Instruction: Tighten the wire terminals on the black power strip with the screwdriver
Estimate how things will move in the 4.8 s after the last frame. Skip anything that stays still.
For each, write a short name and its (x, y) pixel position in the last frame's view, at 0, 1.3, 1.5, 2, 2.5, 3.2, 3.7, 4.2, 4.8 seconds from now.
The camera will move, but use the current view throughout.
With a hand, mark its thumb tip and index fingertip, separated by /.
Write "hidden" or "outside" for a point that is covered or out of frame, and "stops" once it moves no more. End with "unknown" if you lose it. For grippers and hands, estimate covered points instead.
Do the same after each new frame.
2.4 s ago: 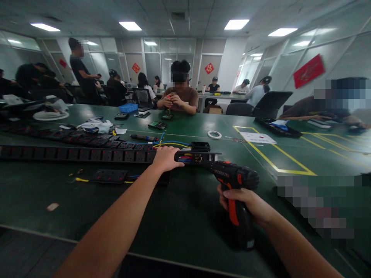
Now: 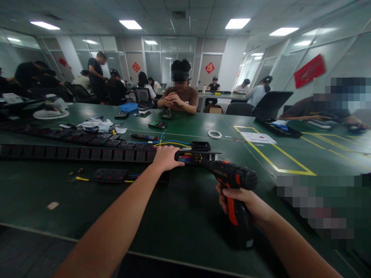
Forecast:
black and orange cordless screwdriver: (234, 187) (238, 186) (238, 186) (238, 186) (240, 185) (237, 185) (242, 183) stops
right hand: (222, 191)/(219, 192) (224, 186)/(214, 183) (222, 185)/(220, 187) (224, 186)/(221, 185) (226, 182)/(222, 176) (222, 190)/(222, 187) (228, 183)/(226, 181) stops

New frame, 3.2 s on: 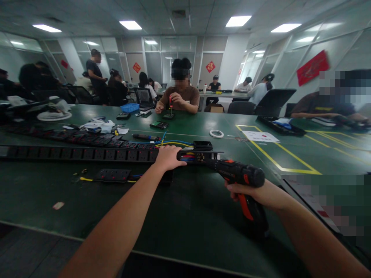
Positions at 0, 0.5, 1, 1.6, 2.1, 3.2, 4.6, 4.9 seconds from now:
right hand: (226, 189)/(226, 186) (232, 183)/(230, 180) (231, 182)/(231, 181) (230, 184)/(229, 180) stops

